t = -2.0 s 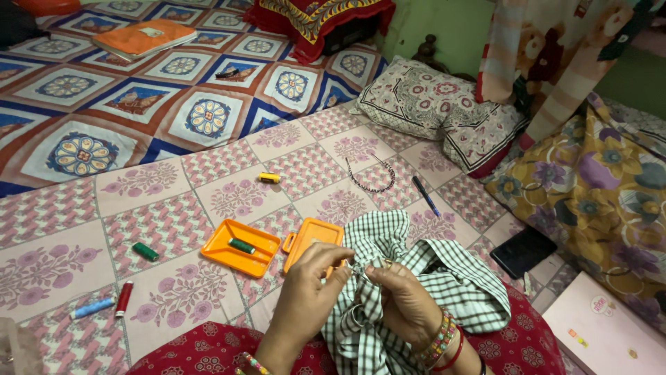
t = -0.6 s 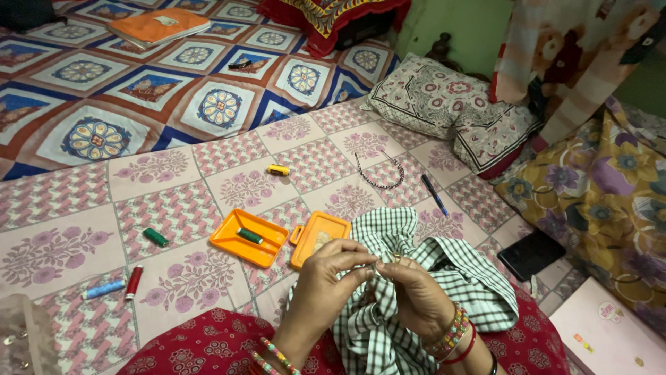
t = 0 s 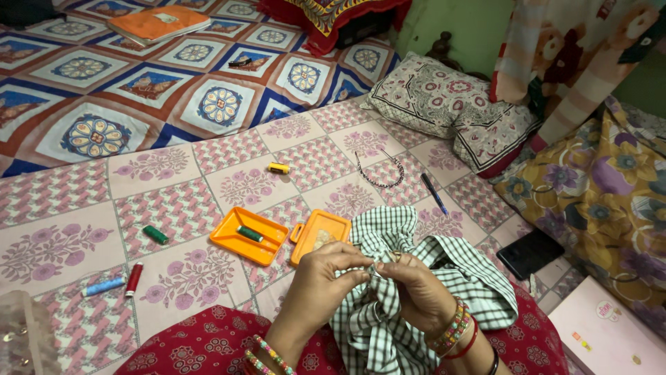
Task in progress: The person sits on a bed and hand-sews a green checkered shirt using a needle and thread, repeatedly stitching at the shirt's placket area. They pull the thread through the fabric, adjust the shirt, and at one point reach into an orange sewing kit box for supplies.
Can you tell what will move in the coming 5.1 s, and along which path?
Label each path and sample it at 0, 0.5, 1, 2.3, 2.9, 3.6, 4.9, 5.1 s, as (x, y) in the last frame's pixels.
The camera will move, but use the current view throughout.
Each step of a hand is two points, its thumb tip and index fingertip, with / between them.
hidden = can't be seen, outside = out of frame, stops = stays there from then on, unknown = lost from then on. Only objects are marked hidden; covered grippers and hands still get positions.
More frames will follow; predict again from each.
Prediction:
sewing needle with thread: (371, 268) hidden hidden (343, 261) (350, 265) (360, 270) stops
left hand: (367, 274)/(370, 263) (359, 267)/(357, 266) (337, 257)/(346, 267) (335, 259)/(331, 261) (357, 285)/(351, 285) (355, 269)/(352, 270) (334, 272)/(333, 263) (355, 265)/(355, 256)
right hand: (382, 266)/(376, 270) (378, 269)/(375, 270) (376, 267)/(376, 273) (366, 272)/(365, 276) (380, 261)/(373, 264) (366, 272)/(361, 278) (373, 269)/(369, 273) (371, 267)/(363, 269)

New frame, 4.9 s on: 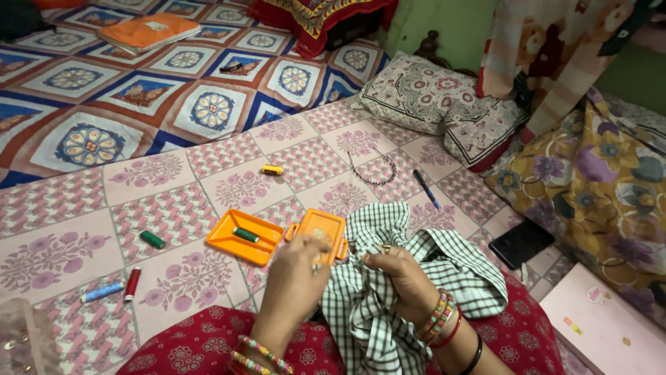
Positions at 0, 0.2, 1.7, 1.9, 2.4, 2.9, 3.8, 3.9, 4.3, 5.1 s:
sewing needle with thread: (357, 256) (357, 256) hidden hidden hidden hidden (370, 264) (379, 266) (365, 266) (342, 266)
left hand: (329, 264)/(328, 255) (349, 255)/(349, 247) (292, 218)/(301, 220) (233, 209)/(238, 206) (72, 226)/(77, 228) (279, 243)/(288, 226) (366, 271)/(365, 257) (378, 275)/(372, 261) (368, 278)/(361, 271) (339, 271)/(334, 269)
right hand: (368, 260)/(363, 264) (366, 259)/(358, 261) (361, 264)/(360, 268) (371, 253)/(374, 261) (370, 249)/(370, 252) (384, 252)/(382, 252) (385, 265)/(384, 261) (382, 264)/(382, 267) (383, 262)/(384, 266) (360, 259)/(365, 265)

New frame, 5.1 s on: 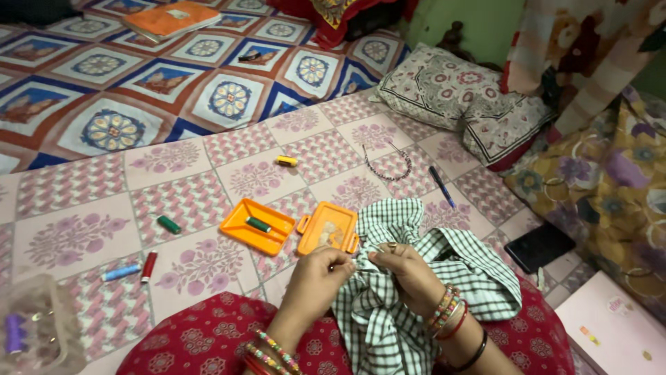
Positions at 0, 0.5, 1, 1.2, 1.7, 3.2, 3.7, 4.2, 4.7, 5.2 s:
green and white checkered shirt: (401, 274) (407, 263) (408, 257) stops
sewing needle with thread: (355, 261) (352, 248) (350, 240) (341, 231) (348, 230) (379, 231) stops
left hand: (351, 267)/(347, 264) (350, 250)/(350, 255) (348, 244)/(350, 247) (336, 239)/(337, 230) (343, 232)/(334, 217) (375, 235)/(374, 230) stops
right hand: (373, 256)/(378, 262) (361, 250)/(357, 249) (368, 242)/(367, 244) (374, 235)/(379, 239) (383, 230)/(386, 230) (386, 230)/(390, 230) stops

